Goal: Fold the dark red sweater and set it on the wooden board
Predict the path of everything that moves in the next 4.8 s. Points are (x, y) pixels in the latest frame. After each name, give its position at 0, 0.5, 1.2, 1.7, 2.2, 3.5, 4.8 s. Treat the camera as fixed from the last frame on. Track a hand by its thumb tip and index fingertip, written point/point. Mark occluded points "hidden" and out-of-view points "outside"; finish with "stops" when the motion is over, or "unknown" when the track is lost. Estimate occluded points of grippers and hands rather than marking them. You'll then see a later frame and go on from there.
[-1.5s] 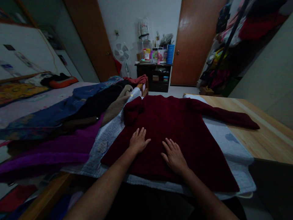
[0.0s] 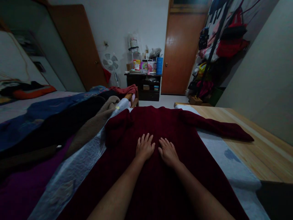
dark red sweater: (158, 159) (158, 159) (158, 159) (158, 159) (158, 159) (158, 159) (158, 143)
left hand: (154, 144)/(153, 136) (154, 144)/(153, 135) (151, 125)/(146, 121) (150, 126)/(154, 123) (150, 127)/(153, 123) (152, 120)/(151, 116) (140, 112)/(138, 105)
right hand: (159, 148)/(159, 141) (158, 133)/(161, 127) (160, 134)/(160, 128) (158, 135)/(154, 131) (155, 124)/(154, 120) (156, 120)/(155, 116) (155, 120)/(155, 116)

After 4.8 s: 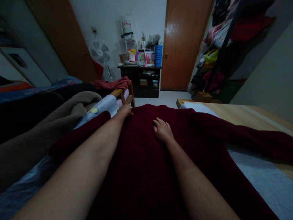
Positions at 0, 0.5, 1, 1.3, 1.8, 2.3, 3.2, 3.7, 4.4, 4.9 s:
left hand: (133, 114)/(131, 105) (132, 110)/(133, 107) (149, 120)/(148, 116) (143, 121)/(139, 116) (153, 143)/(149, 132) (150, 142)/(149, 133) (158, 147)/(152, 135) unknown
right hand: (154, 127)/(154, 121) (154, 127)/(153, 121) (154, 127)/(154, 120) (155, 126)/(160, 120) (156, 125)/(161, 120) (157, 125)/(158, 120) (160, 117)/(166, 112) (151, 118)/(154, 113) (158, 119)/(162, 115) (164, 128)/(168, 122)

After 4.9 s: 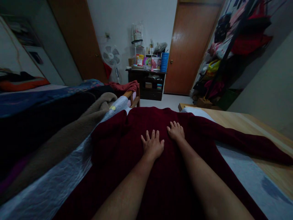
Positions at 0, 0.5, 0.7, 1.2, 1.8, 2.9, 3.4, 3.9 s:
dark red sweater: (160, 160) (160, 160) (160, 160) (160, 160) (160, 160) (155, 165) (150, 166) (150, 165)
left hand: (163, 140)/(158, 131) (161, 140)/(159, 131) (162, 142)/(160, 133) (151, 179)/(148, 161) (164, 212)/(163, 186) (175, 193)/(172, 172) unknown
right hand: (168, 126)/(171, 122) (165, 144)/(166, 136) (167, 155)/(167, 144) (178, 177)/(179, 161) outside/(167, 195) (227, 158)/(221, 151) (235, 139)/(247, 138) (240, 140)/(245, 128)

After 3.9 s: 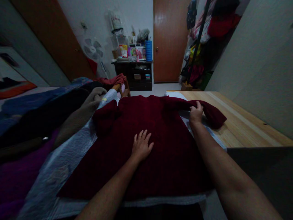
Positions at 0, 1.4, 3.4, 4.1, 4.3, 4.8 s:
dark red sweater: (144, 142) (142, 143) (132, 141) (136, 145) (134, 143) (134, 138)
left hand: (152, 143)/(151, 134) (167, 129)/(168, 112) (134, 132)/(125, 124) (119, 129)/(119, 125) (147, 127)/(145, 116) (133, 113)/(134, 115)
right hand: (191, 107)/(195, 100) (186, 139)/(187, 132) (152, 153)/(153, 142) (155, 141)/(154, 138) (157, 122)/(157, 115) (148, 124)/(151, 117)

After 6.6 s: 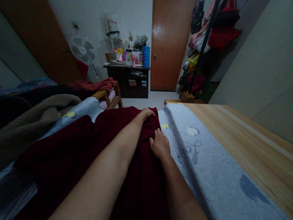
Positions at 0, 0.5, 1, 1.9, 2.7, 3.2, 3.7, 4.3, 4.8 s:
dark red sweater: (117, 162) (116, 161) (116, 172) stops
left hand: (155, 115)/(154, 112) (158, 115)/(161, 112) (158, 120)/(159, 115) (155, 129)/(157, 124) (158, 139)/(160, 135) (154, 214)/(158, 189) outside outside outside

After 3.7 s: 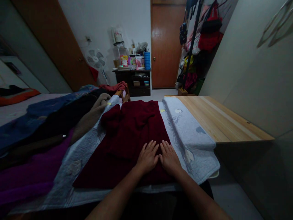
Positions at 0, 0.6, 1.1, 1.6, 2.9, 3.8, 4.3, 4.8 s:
left hand: (158, 156)/(159, 146) (157, 165)/(155, 150) (158, 167)/(159, 154) (149, 169)/(154, 158) (150, 162)/(152, 162) (150, 163)/(156, 155) stops
right hand: (160, 155)/(160, 144) (167, 165)/(163, 158) (165, 160)/(163, 151) (157, 141)/(158, 133) (159, 144)/(156, 139) (159, 143)/(158, 137) stops

